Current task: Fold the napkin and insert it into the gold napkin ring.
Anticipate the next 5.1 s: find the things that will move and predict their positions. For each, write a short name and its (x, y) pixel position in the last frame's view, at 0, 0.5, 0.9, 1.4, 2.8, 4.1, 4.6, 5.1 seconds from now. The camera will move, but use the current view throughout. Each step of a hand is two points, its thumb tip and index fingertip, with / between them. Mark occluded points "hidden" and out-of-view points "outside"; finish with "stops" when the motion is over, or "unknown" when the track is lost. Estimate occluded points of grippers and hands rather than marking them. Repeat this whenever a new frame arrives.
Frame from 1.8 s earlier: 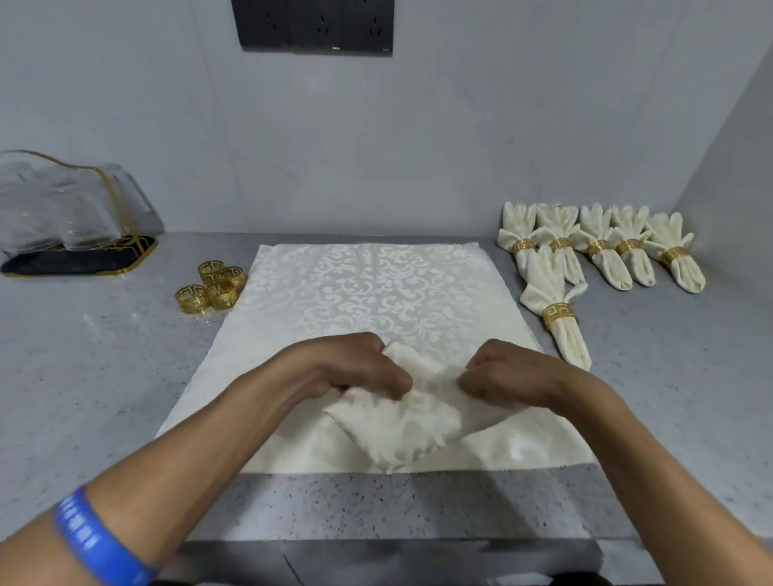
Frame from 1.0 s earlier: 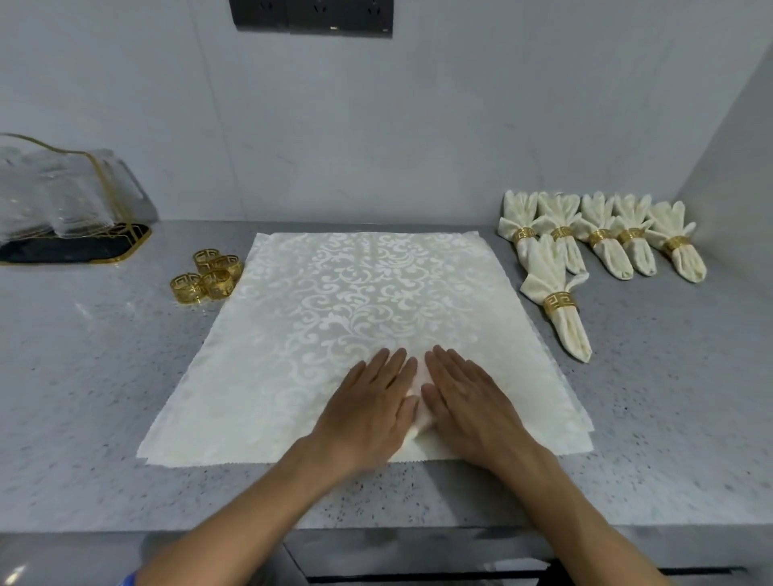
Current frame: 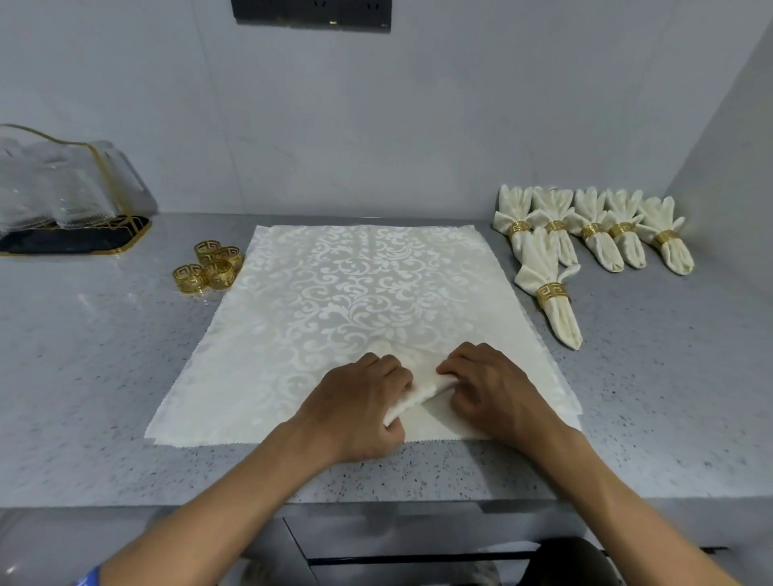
cream cloth napkin: (422, 384) (417, 365) (421, 363) (432, 367) (295, 353) (337, 332) (403, 366) (388, 352)
gold napkin ring: (221, 275) (221, 275) (221, 275) (221, 275) (221, 275) (312, 287) (440, 324) (469, 368)
left hand: (401, 416)/(407, 391) (393, 354)/(371, 362) (392, 347)/(386, 328) (419, 367)/(405, 351) (250, 355)/(270, 348) (287, 316)/(317, 310) (347, 347)/(377, 347) (339, 347)/(364, 351)
right hand: (462, 390)/(440, 376) (464, 364)/(443, 351) (469, 353)/(463, 364) (479, 350)/(483, 353) (330, 344)/(327, 342) (381, 302)/(372, 283) (448, 346)/(439, 310) (462, 391)/(450, 347)

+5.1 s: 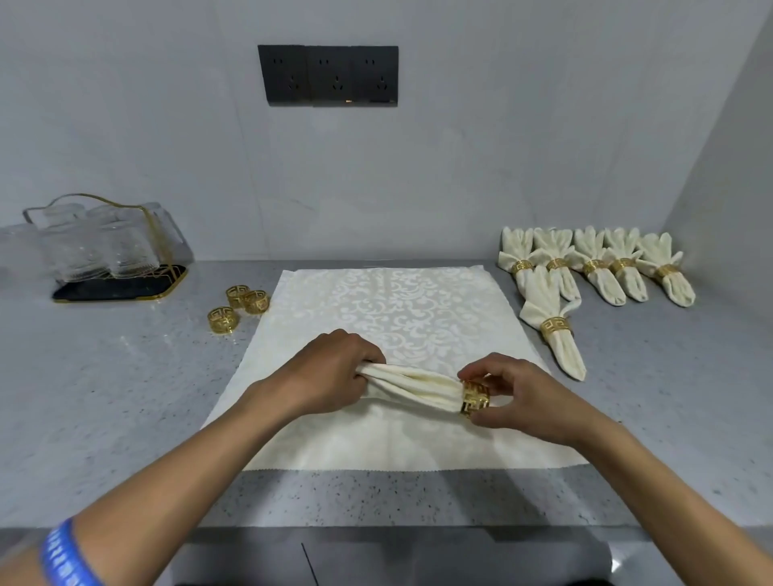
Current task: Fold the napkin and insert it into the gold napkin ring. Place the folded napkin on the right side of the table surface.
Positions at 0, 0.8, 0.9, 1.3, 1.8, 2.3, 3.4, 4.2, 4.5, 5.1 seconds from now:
cream cloth napkin: (401, 383) (403, 419) (403, 420) (423, 423) (421, 423) (425, 423) (419, 417) (627, 302) (599, 314) (591, 315)
gold napkin ring: (475, 396) (422, 421) (422, 421) (419, 414) (416, 407) (423, 410) (420, 405) (630, 306) (601, 320) (592, 315)
left hand: (357, 379)/(379, 383) (378, 421)/(390, 409) (400, 430)/(405, 404) (396, 409)/(423, 406) (400, 396)/(407, 367) (396, 408)/(389, 411) (382, 427)/(376, 407) (472, 401)/(467, 389) (474, 402)/(470, 390) (380, 425)/(378, 415)
right hand: (470, 418)/(457, 377) (443, 426)/(437, 410) (441, 425)/(437, 411) (440, 450)/(450, 449) (434, 396)/(414, 364) (451, 412)/(464, 412) (441, 390)/(470, 403) (638, 318)/(654, 344) (605, 325)/(618, 345) (439, 442)/(437, 428)

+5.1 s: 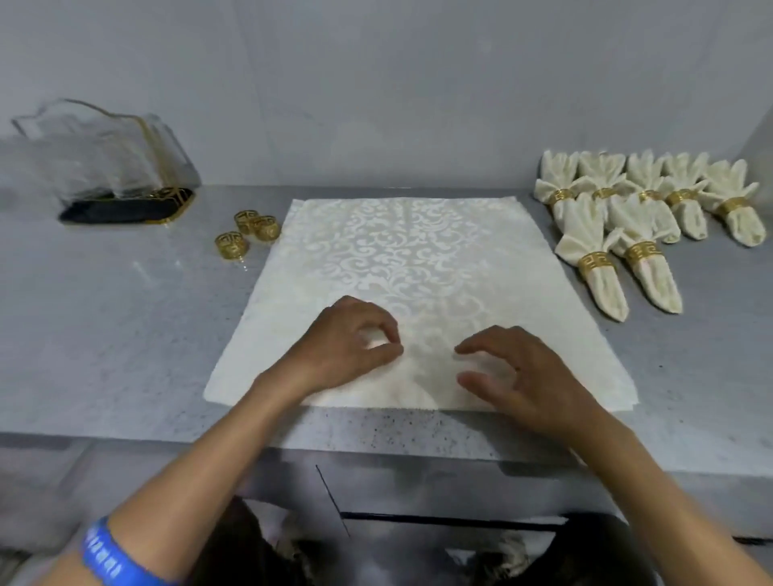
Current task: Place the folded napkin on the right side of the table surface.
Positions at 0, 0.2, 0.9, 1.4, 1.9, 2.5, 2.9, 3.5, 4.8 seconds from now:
cream cloth napkin: (413, 284) (413, 284) (406, 290) (416, 343) (414, 297) (411, 332) (411, 337) (411, 340) (408, 322)
left hand: (396, 358)/(394, 348) (362, 386)/(356, 379) (281, 342)/(304, 334) (237, 342)/(238, 350) (339, 345)/(345, 314) (295, 336)/(302, 344) (275, 297)/(270, 290) (270, 291)/(273, 285) (358, 356)/(357, 318)
right hand: (458, 377)/(457, 364) (448, 382)/(447, 376) (532, 341)/(516, 346) (600, 362)/(580, 360) (497, 343)/(490, 308) (505, 339)/(498, 343) (532, 309)/(530, 299) (536, 303)/(537, 295) (385, 353)/(396, 320)

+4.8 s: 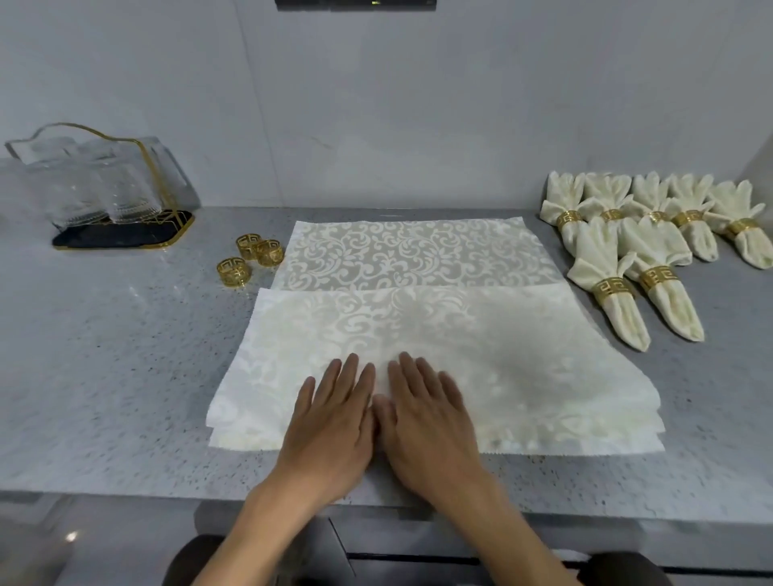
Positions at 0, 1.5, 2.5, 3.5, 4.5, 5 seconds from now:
cream cloth napkin: (423, 354) (436, 352) (448, 362) (440, 357) (442, 353) (433, 363)
left hand: (374, 395)/(370, 352) (289, 309)/(285, 298) (234, 441)/(244, 418) (226, 457)/(229, 448) (378, 384)/(360, 332) (399, 405)/(366, 333)
right hand: (402, 391)/(411, 354) (366, 408)/(368, 372) (404, 366)/(392, 363) (413, 407)/(399, 413) (340, 327)/(350, 301) (415, 297)/(416, 272)

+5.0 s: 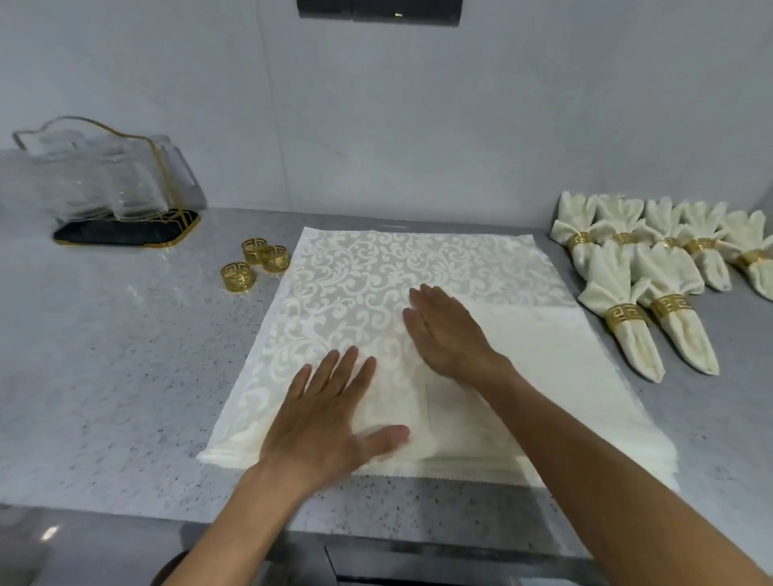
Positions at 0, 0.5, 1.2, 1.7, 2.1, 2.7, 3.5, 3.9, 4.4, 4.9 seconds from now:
cream cloth napkin: (441, 384) (440, 374) (434, 387) (433, 381) (436, 387) (459, 408) (453, 402) (452, 398) (452, 391) (462, 392)
left hand: (406, 428)/(373, 349) (407, 428)/(375, 348) (441, 461)/(444, 413) (439, 460)/(441, 456) (427, 461)/(442, 456) (447, 440)/(442, 448) (358, 395)/(364, 419) (373, 382)/(376, 390) (372, 378)/(365, 383) (502, 477)/(488, 458)
right hand: (424, 313)/(426, 287) (563, 327)/(573, 319) (471, 447)/(470, 446) (450, 359)/(461, 325) (595, 430)/(611, 442) (478, 442)/(481, 455) (469, 432)/(483, 478) (454, 432)/(467, 451) (461, 418)/(469, 429) (596, 393)/(603, 379)

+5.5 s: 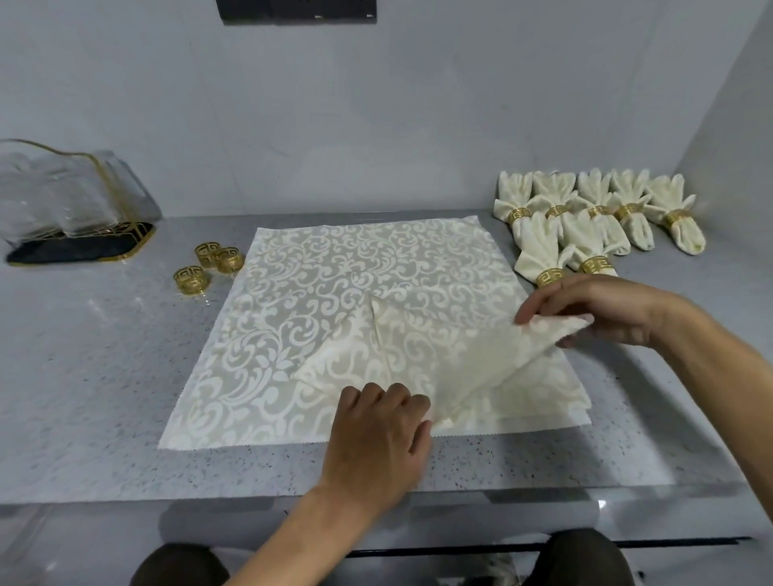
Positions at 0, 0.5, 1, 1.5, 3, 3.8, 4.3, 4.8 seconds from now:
cream cloth napkin: (399, 360) (390, 354) (381, 355) (386, 367) (396, 360) (389, 358) (391, 349) (392, 346)
left hand: (423, 420)/(414, 424) (416, 432)/(414, 440) (421, 428)/(422, 431) (320, 353)/(332, 343) (391, 351)/(391, 321) (351, 403)/(362, 380) (358, 351)/(348, 370) (357, 346)/(353, 366)
right hand: (544, 316)/(519, 325) (404, 306)/(405, 310) (391, 308)/(393, 304) (429, 358)/(435, 362) (405, 362)/(420, 338) (427, 382)/(432, 369) (427, 372)/(438, 391) (439, 379)/(452, 393)

